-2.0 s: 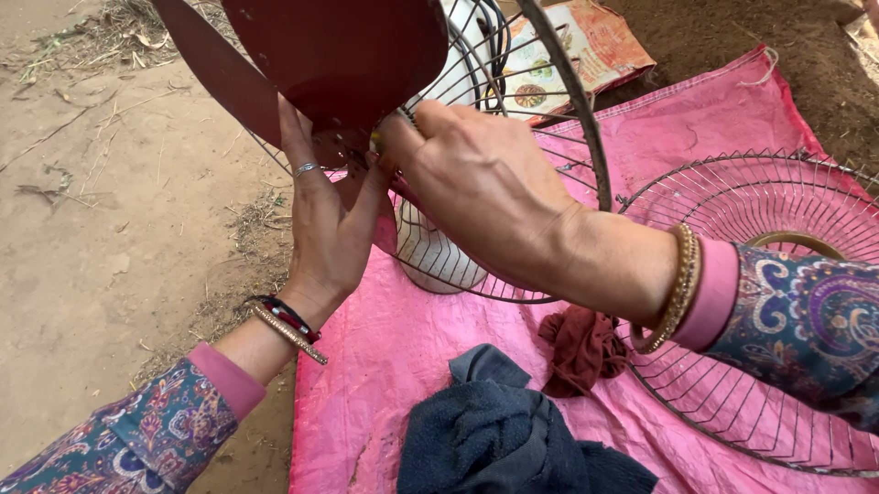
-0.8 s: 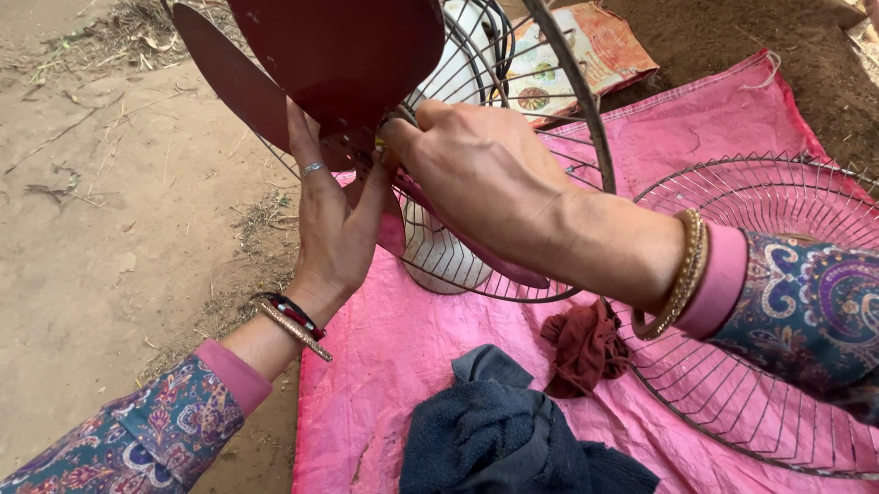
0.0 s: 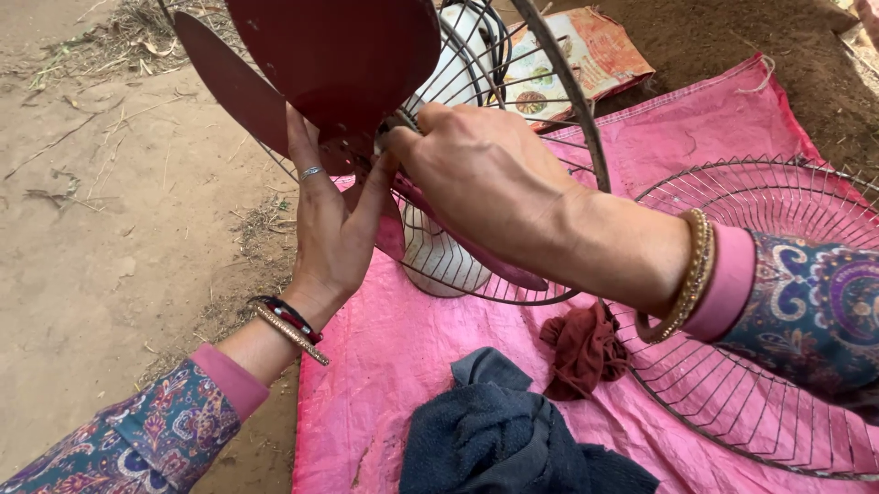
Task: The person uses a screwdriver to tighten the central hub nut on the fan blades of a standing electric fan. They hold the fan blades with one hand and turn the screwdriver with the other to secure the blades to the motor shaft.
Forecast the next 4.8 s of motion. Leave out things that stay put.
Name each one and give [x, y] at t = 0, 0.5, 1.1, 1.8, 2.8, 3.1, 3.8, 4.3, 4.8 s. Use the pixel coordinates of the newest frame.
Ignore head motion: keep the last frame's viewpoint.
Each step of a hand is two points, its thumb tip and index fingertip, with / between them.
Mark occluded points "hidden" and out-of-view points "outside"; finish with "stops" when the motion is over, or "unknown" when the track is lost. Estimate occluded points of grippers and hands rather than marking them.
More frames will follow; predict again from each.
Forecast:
small yellow screwdriver: [380, 143] [381, 146] [397, 138] [422, 125] [362, 165] [424, 207] [410, 184] [396, 147] [413, 169]
left hand: [389, 160]/[277, 100] [388, 163]/[279, 99] [394, 166]/[278, 98] [359, 157]/[286, 129] [334, 158]/[357, 77] [335, 136]/[402, 81] [298, 155]/[328, 53] [326, 143]/[247, 86] [377, 111]/[231, 82]
right hand: [416, 155]/[414, 144] [416, 150]/[413, 134] [434, 176]/[435, 156] [430, 165]/[425, 123] [446, 212]/[401, 158] [446, 249]/[402, 202] [431, 216]/[384, 158] [448, 179]/[439, 141] [486, 200]/[472, 185]

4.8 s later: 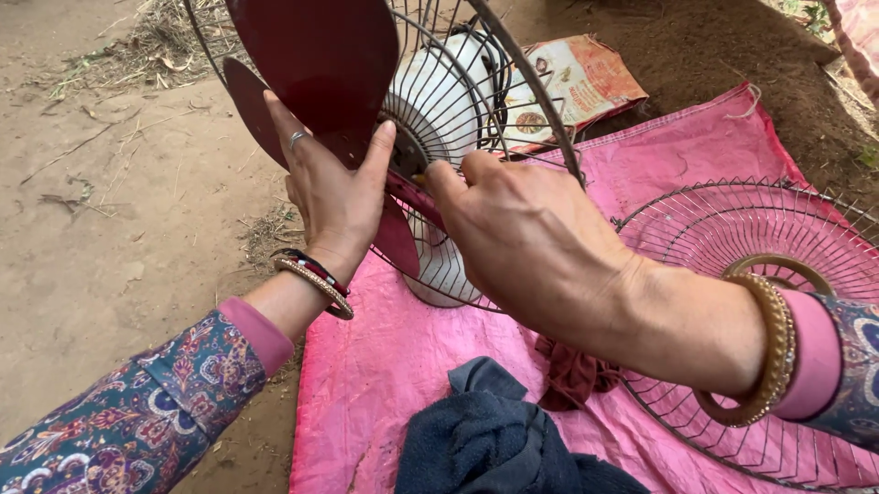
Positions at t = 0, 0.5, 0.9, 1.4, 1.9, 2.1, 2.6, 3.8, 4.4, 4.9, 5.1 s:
electric fan with maroon blades: [398, 134] [395, 135] [397, 134] [404, 138] [400, 140] [401, 138] [400, 138] [401, 135] [402, 143] [396, 152] [393, 154]
small yellow screwdriver: [420, 178] [415, 151] [420, 155] [426, 161] [406, 170] [412, 165] [403, 169] [411, 157] [411, 172] [409, 182] [412, 181]
left hand: [389, 127]/[260, 98] [397, 151]/[285, 96] [386, 157]/[287, 105] [397, 174]/[302, 106] [388, 168]/[299, 100] [389, 167]/[298, 102] [390, 164]/[298, 101] [391, 164]/[300, 104] [390, 164]/[304, 106] [389, 174]/[298, 119] [391, 176]/[291, 124]
right hand: [484, 207]/[472, 193] [465, 199]/[437, 134] [475, 196]/[452, 157] [463, 199]/[448, 161] [455, 209]/[437, 162] [462, 208]/[449, 176] [433, 192]/[428, 179] [452, 190]/[444, 170] [450, 200]/[444, 184] [465, 220]/[424, 160] [467, 215]/[430, 157]

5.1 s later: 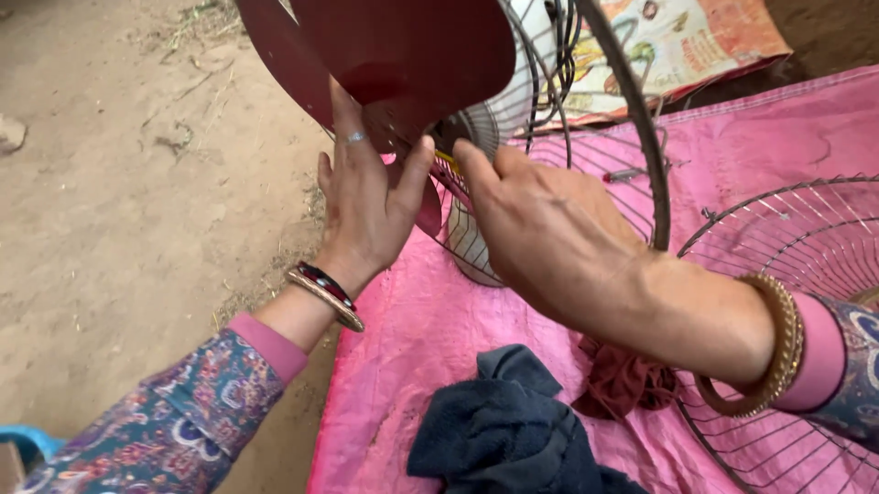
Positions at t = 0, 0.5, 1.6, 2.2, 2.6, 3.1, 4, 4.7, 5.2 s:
electric fan with maroon blades: [437, 123] [438, 112] [445, 108] [449, 104] [448, 111] [453, 104] [450, 104] [454, 108] [449, 115]
small yellow screwdriver: [448, 161] [446, 141] [453, 135] [454, 121] [459, 149] [459, 139] [459, 136] [463, 149] [464, 164]
left hand: [430, 149]/[330, 82] [432, 142]/[321, 86] [442, 148]/[331, 96] [437, 134]/[330, 101] [448, 149]/[328, 89] stops
right hand: [506, 207]/[472, 134] [501, 188]/[467, 115] [462, 175]/[461, 114] [492, 141]/[467, 100] [459, 176]/[475, 152] [463, 173]/[468, 131] [460, 179]/[475, 129] [468, 175]/[476, 142] [451, 187]/[474, 161]

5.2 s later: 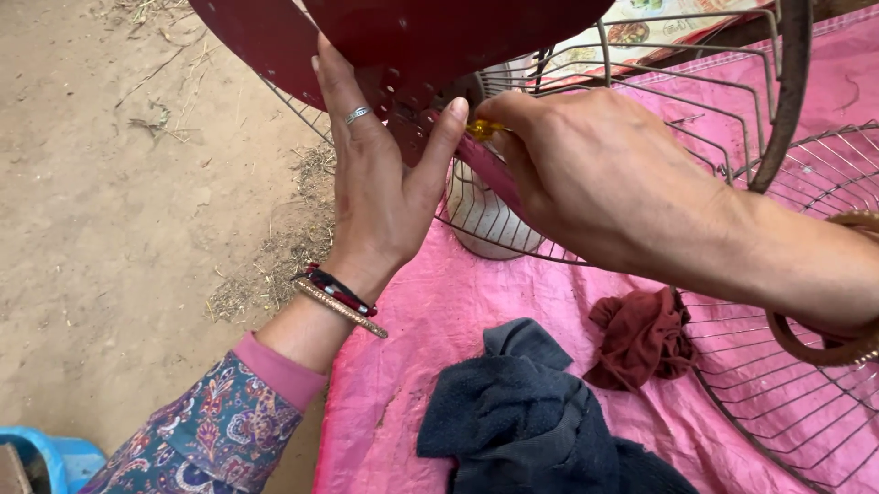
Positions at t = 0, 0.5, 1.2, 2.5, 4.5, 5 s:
electric fan with maroon blades: [459, 71] [461, 65] [464, 66] [455, 59] [439, 90] [454, 89]
small yellow screwdriver: [482, 128] [482, 111] [485, 116] [476, 91] hidden hidden
left hand: [463, 112]/[322, 44] [464, 112]/[322, 48] [463, 111]/[317, 50] [439, 105]/[319, 42] unknown
right hand: [468, 156]/[492, 125] [475, 148]/[486, 87] [481, 153]/[491, 93] [541, 158]/[510, 75] outside outside

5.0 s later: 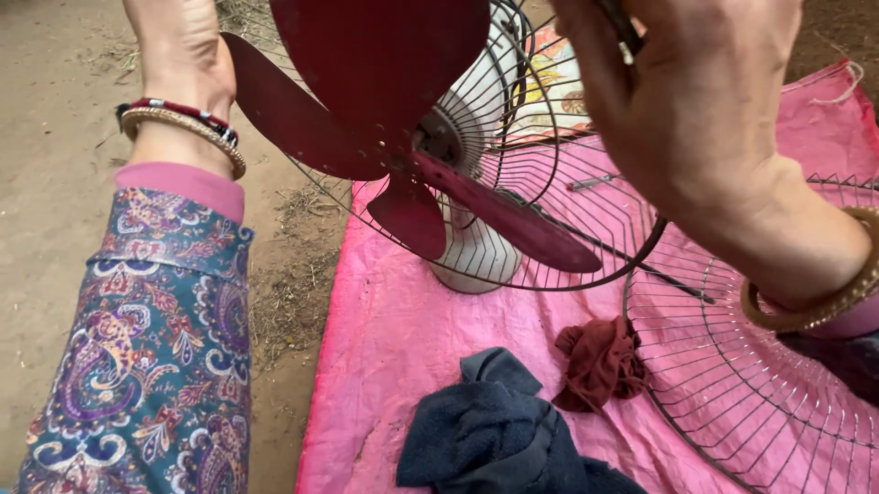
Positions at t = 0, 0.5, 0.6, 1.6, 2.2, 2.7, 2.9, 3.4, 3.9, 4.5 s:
electric fan with maroon blades: [433, 137] [423, 141] [420, 148] [258, 196] [221, 138] [211, 182] [225, 185] [260, 167] [253, 163] [270, 160]
small yellow screwdriver: hidden hidden hidden hidden [275, 232] [209, 273] [174, 301] [173, 269] [173, 242] [296, 229]
right hand: [604, 29]/[613, 31] [586, 37]/[597, 43] [578, 38]/[595, 49] [277, 110]/[260, 79] [219, 228]/[114, 203] [114, 492]/outside outside [10, 424]/[85, 422] [233, 368]/[250, 357] [311, 336]/[289, 297]

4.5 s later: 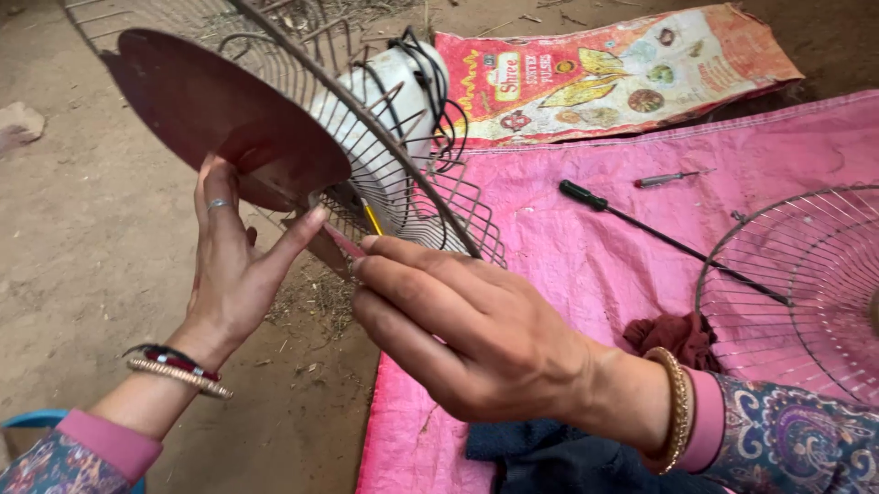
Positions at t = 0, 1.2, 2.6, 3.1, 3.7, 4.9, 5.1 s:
small yellow screwdriver: [374, 222] [368, 214] hidden hidden hidden hidden [337, 203]
left hand: [318, 219]/[232, 145] [318, 211]/[248, 152] [309, 206]/[248, 148] [309, 211]/[247, 144] [316, 214]/[249, 145] [315, 211]/[239, 146] [317, 213]/[253, 146]
right hand: [386, 328]/[368, 289] [388, 243]/[382, 212] [372, 249]/[349, 210] [359, 249]/[340, 211] [355, 234]/[340, 186] [350, 207]/[353, 213] [351, 209]/[348, 205]

